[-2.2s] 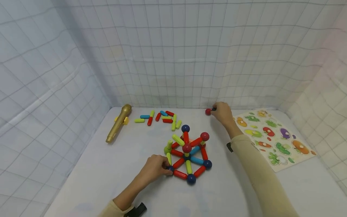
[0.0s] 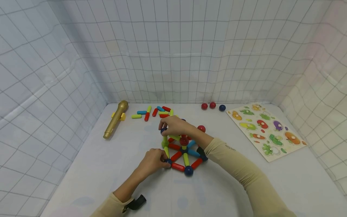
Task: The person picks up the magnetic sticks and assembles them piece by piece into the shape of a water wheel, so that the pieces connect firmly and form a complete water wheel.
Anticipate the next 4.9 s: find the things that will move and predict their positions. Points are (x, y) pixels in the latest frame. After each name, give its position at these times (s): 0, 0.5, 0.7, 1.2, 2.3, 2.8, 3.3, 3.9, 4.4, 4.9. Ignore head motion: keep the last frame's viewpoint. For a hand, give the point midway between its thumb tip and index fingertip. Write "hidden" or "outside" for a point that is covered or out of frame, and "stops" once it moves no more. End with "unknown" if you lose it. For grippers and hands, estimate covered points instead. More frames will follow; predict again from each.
dark blue magnetic ball: (163, 131) (164, 131) (163, 129) (173, 125) (177, 122) stops
lime green magnetic stick: (171, 120) (171, 120) (171, 120) (171, 120) (167, 116) (163, 123) (170, 128) (176, 135) stops
left hand: (164, 164) (163, 163) (159, 160) (159, 147) (161, 121) (158, 123) (162, 126) (168, 134) (156, 125) (171, 116)
right hand: (155, 133) (196, 148) (195, 162) (190, 168) stops

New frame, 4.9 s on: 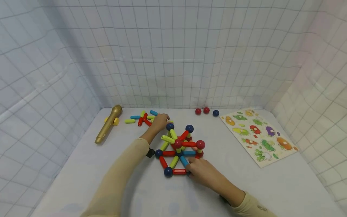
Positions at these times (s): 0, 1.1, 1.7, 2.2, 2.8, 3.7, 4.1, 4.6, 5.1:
dark blue magnetic ball: (216, 113) (216, 113) (216, 113) (216, 113) (215, 114) (156, 134) (155, 138) (155, 142) (155, 143)
lime green magnetic stick: (171, 122) (160, 146) (158, 149) stops
left hand: (165, 121) (155, 146) (154, 151) (154, 153) (154, 153) (155, 151) (155, 151) (154, 151) (153, 154)
right hand: (182, 174) (182, 174) (182, 174) (202, 113) (209, 114) (150, 137) (147, 141) (146, 145) (181, 160)

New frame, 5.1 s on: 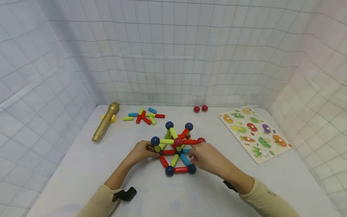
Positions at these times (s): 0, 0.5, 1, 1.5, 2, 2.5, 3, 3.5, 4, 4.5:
dark blue magnetic ball: (169, 125) (163, 132) (163, 132) (163, 132) (163, 132) (163, 132) (163, 132) (162, 137) (160, 142) (160, 142)
dark blue magnetic ball: (155, 141) (153, 151) (155, 152) (155, 152) (155, 152) (155, 152) (155, 152) (168, 157) (171, 161) (171, 161)
lime green magnetic stick: (167, 142) (165, 148) (167, 148) (167, 148) (167, 148) (167, 148) (167, 148) (176, 148) (178, 151) (178, 151)
lime green magnetic stick: (157, 148) (156, 158) (158, 159) (158, 159) (158, 159) (158, 159) (158, 159) (170, 164) (174, 168) (174, 168)
lime green magnetic stick: (128, 119) (128, 119) (131, 119) (133, 119) (152, 136) (158, 141) (159, 140) (165, 146) (166, 151) (166, 151)
left hand: (153, 153) (151, 161) (130, 123) (128, 120) (147, 135) (152, 138) (150, 134) (155, 148) (143, 123) (143, 121)
right hand: (182, 159) (185, 171) (188, 168) (188, 168) (188, 168) (188, 168) (191, 164) (196, 150) stops

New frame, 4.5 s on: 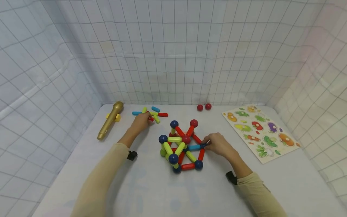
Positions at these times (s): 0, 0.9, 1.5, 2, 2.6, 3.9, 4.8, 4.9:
magnetic stick-and-ball wheel structure: (183, 145) (184, 147) (183, 147) (181, 148) (180, 148) (188, 149) stops
dark blue magnetic ball: (163, 139) (163, 139) (163, 139) (163, 147) (172, 158) (186, 160) stops
dark blue magnetic ball: (173, 159) (173, 159) (173, 159) (182, 162) (198, 158) (210, 156) stops
lime green magnetic stick: (180, 149) (180, 149) (180, 149) (184, 150) (191, 148) (201, 147) stops
lime green magnetic stick: (176, 165) (176, 165) (176, 165) (183, 168) (196, 164) (207, 161) stops
lime green magnetic stick: (168, 148) (168, 148) (168, 148) (172, 155) (185, 158) (198, 158) stops
red magnetic stick: (151, 119) (167, 131) (169, 134) (166, 138) (167, 148) (177, 152) stops
lime green magnetic stick: (156, 119) (156, 119) (156, 119) (156, 119) (156, 119) (169, 130) (173, 135) (173, 135)
left hand: (146, 120) (162, 128) (164, 132) (161, 137) (150, 141) (164, 130) (168, 134) (168, 134)
right hand: (198, 146) (198, 147) (195, 151) (194, 159) (195, 147) (201, 143) stops

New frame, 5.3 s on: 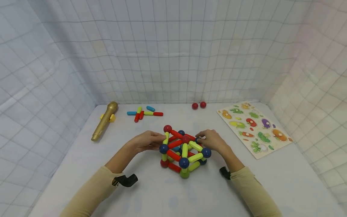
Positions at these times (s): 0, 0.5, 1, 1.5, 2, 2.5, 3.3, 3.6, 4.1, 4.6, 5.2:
magnetic stick-and-ball wheel structure: (184, 151) (184, 152) (180, 152) (177, 151) (177, 151) (177, 148) (174, 136) (174, 136) (175, 138) stops
dark blue magnetic ball: (206, 153) (206, 152) (203, 145) (200, 142) (200, 142) (200, 140) (199, 140) (199, 146) (200, 148) stops
lime green magnetic stick: (196, 146) (195, 146) (192, 142) (189, 140) (189, 140) (188, 138) (187, 138) (187, 145) (189, 149) stops
lime green magnetic stick: (195, 157) (196, 158) (195, 152) (193, 150) (193, 151) (193, 148) (191, 149) (191, 152) (192, 154) stops
lime green magnetic stick: (166, 138) (165, 140) (161, 142) (158, 144) (158, 144) (158, 143) (155, 146) (157, 151) (160, 156) stops
left hand: (160, 138) (159, 128) (153, 131) (147, 136) (150, 143) (149, 141) (150, 125) (150, 124) (149, 127) (149, 130) (148, 127)
right hand: (193, 139) (198, 148) (195, 143) (192, 139) (192, 148) (190, 142) (187, 126) (188, 124) (189, 125) stops

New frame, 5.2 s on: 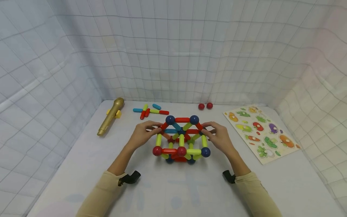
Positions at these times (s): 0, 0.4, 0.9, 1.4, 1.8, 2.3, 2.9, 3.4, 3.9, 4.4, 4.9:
red magnetic stick: (143, 115) (143, 115) (143, 112) (146, 116) (149, 119) (188, 143) (188, 147) stops
lime green magnetic stick: (145, 108) (145, 108) (145, 108) (140, 119) (140, 119) (140, 120) (140, 120) (140, 119) (148, 119) (176, 143) (178, 145)
left hand: (155, 125) (135, 114) (136, 114) (127, 120) (146, 121) (185, 143) (160, 125) (132, 120) (144, 123) (171, 144) (172, 145)

